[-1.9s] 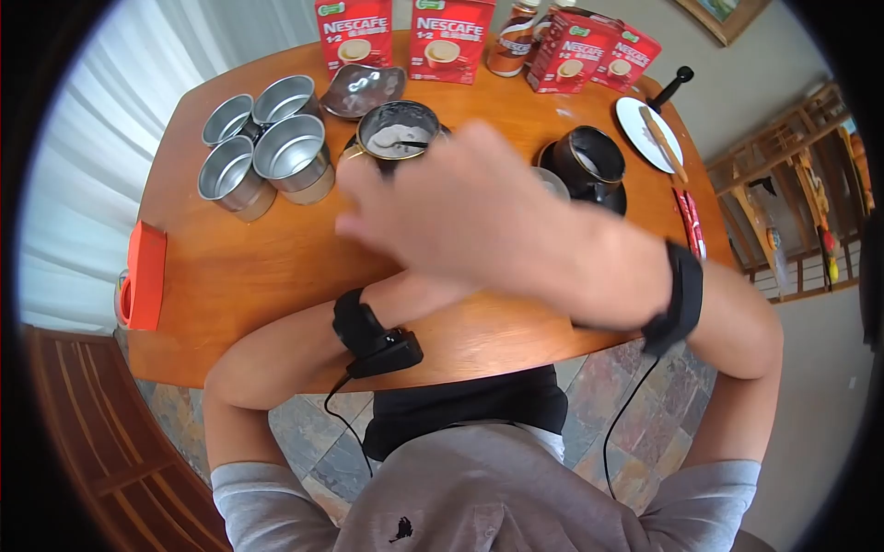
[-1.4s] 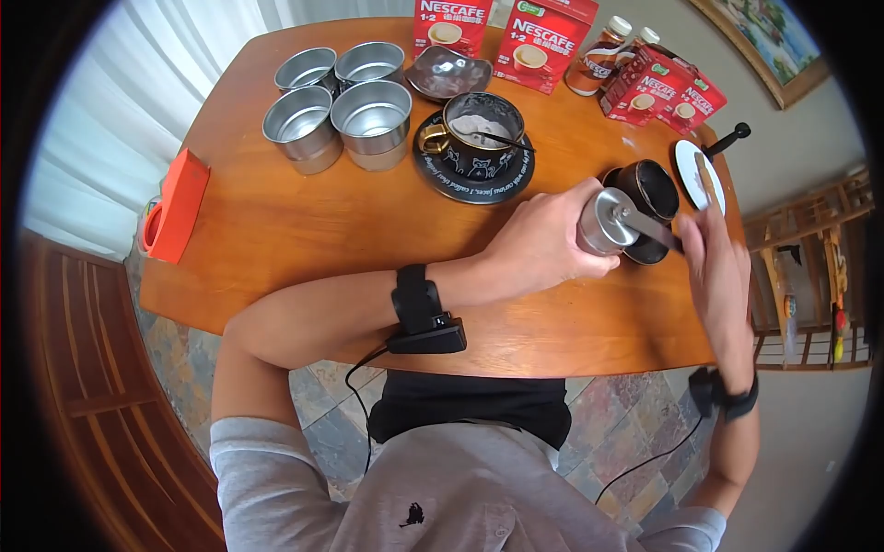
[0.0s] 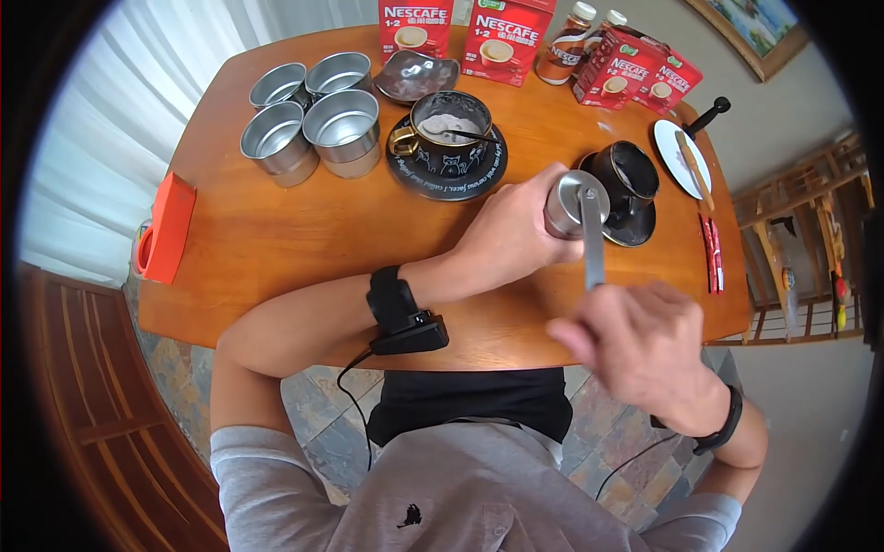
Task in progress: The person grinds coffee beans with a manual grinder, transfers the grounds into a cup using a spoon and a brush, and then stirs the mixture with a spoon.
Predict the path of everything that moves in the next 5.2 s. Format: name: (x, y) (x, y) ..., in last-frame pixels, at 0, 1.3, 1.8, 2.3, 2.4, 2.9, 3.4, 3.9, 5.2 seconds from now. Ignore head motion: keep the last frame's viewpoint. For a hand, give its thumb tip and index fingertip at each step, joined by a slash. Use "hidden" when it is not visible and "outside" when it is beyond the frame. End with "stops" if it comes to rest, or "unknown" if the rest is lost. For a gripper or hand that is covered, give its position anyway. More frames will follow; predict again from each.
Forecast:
steel manual coffee grinder: (575, 207) (574, 203) (581, 208) (574, 206) (574, 205) (577, 207) (574, 208) (569, 224) hidden
right hand: (552, 324)/(595, 320) (458, 283)/(500, 263) (592, 108)/(618, 108) (564, 316)/(605, 314) (483, 308)/(526, 294) (528, 86)/(554, 78) (612, 290)/(647, 291) (432, 126)/(470, 103) (413, 194)/(455, 171)

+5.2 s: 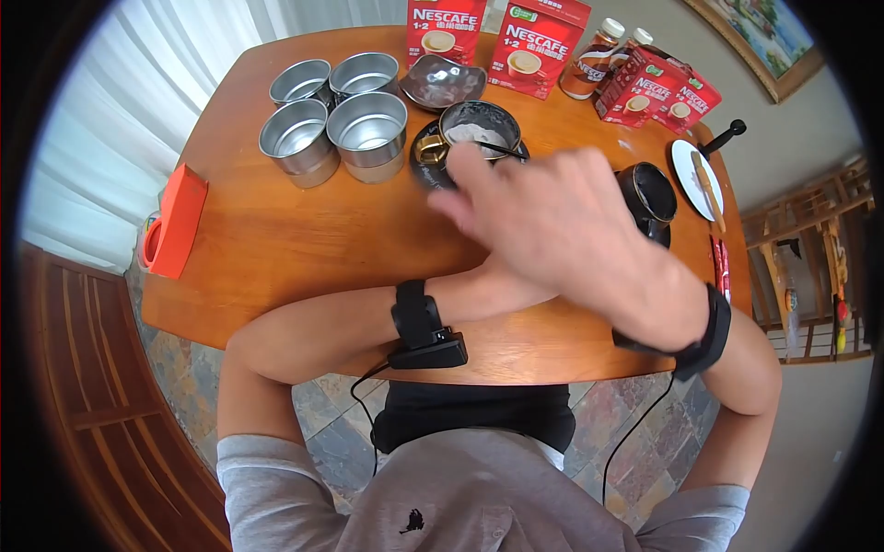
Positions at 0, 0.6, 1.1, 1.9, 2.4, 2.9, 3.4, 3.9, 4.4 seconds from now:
right hand: (447, 209)/(491, 188) (644, 148)/(663, 158) (670, 258)/(691, 268) (624, 320)/(656, 330) (637, 308)/(665, 320) (653, 287)/(677, 299) (651, 285)/(676, 298) (606, 325)/(641, 327) (563, 340)/(614, 347)

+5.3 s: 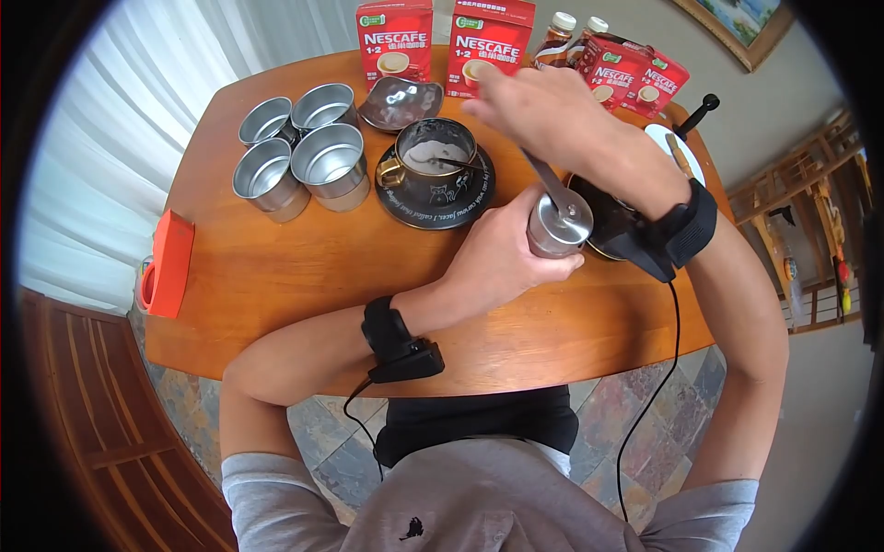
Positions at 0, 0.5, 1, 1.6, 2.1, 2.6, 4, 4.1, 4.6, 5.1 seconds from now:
right hand: (467, 109)/(495, 97) (600, 141)/(619, 141) (624, 173)/(647, 179) (631, 184)/(649, 195) (630, 187)/(648, 196) (634, 194)/(651, 203) (636, 246)/(659, 247) (631, 257)/(656, 259) (551, 347)/(596, 347) (403, 210)/(433, 176)

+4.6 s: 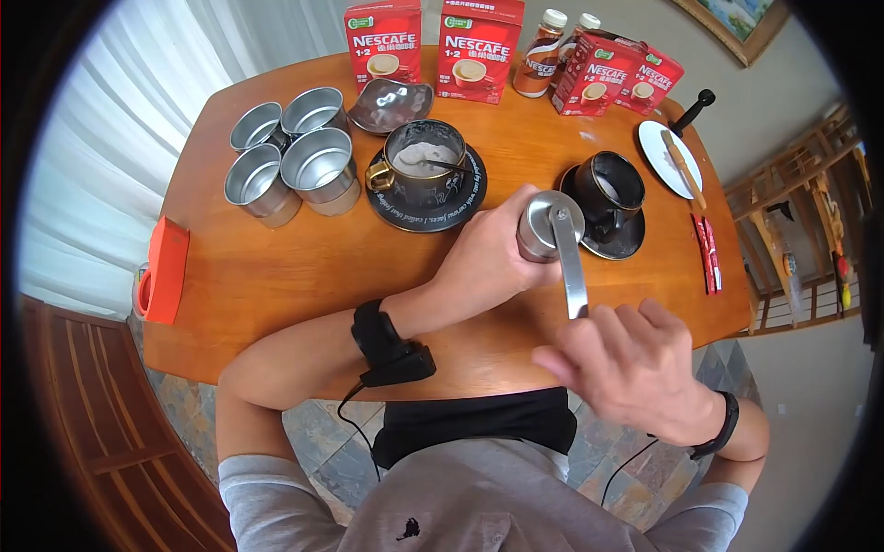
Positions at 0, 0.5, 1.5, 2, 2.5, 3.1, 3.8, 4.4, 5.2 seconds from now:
right hand: (541, 351)/(587, 351) (390, 215)/(419, 179) (518, 364)/(561, 350) (435, 128)/(461, 105) (633, 202)/(650, 200) (451, 342)/(499, 326) (507, 106)/(530, 99) (609, 284)/(643, 279) (407, 158)/(440, 122)

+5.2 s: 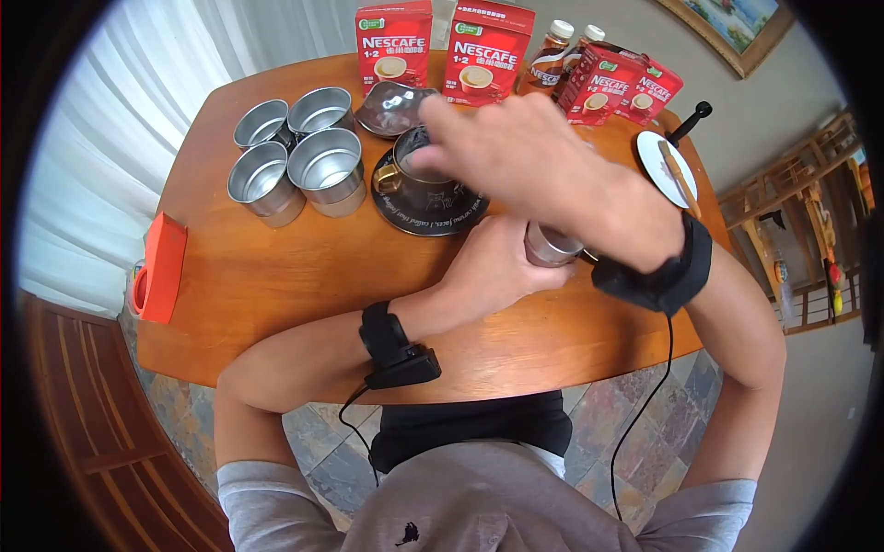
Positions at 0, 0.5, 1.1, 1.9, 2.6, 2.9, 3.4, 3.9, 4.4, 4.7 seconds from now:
left hand: (570, 273)/(557, 213) (574, 271)/(558, 224) (572, 271)/(556, 226) (571, 277)/(559, 219) (572, 272)/(555, 227) (573, 271)/(558, 225) (573, 273)/(556, 221) (571, 272)/(558, 227) (570, 271)/(556, 231) (583, 260)/(561, 231)
right hand: (421, 162)/(455, 128) (620, 183)/(636, 181) (556, 358)/(601, 346) (400, 224)/(431, 173) (547, 121)/(570, 120) (595, 149)/(616, 155) (616, 176)/(635, 183) (628, 235)/(652, 240) (535, 361)/(584, 354) (453, 329)/(497, 313)

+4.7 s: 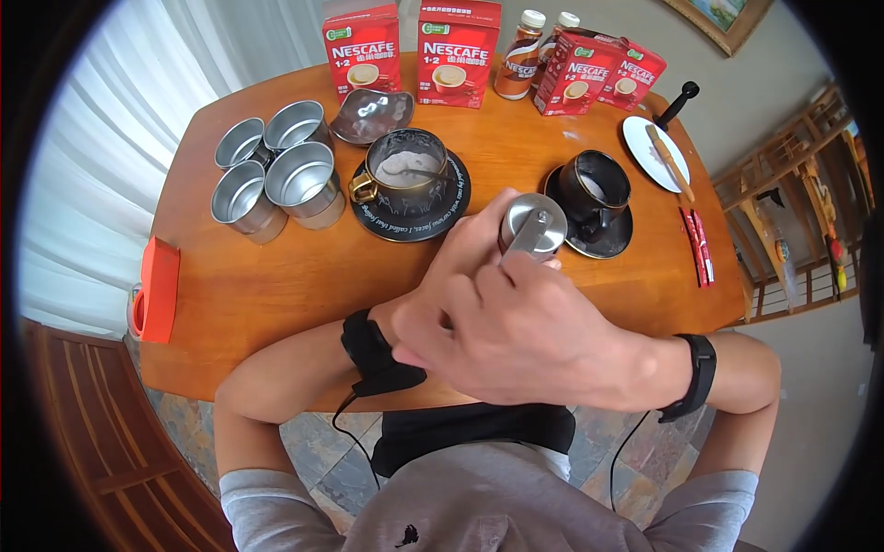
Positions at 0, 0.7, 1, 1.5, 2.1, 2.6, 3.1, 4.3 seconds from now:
right hand: (428, 336)/(470, 318) (423, 127)/(453, 112) (506, 110)/(536, 103) (612, 190)/(632, 189) (454, 354)/(493, 335) (469, 118)/(488, 104) (626, 268)/(641, 255) (635, 229)/(640, 209)

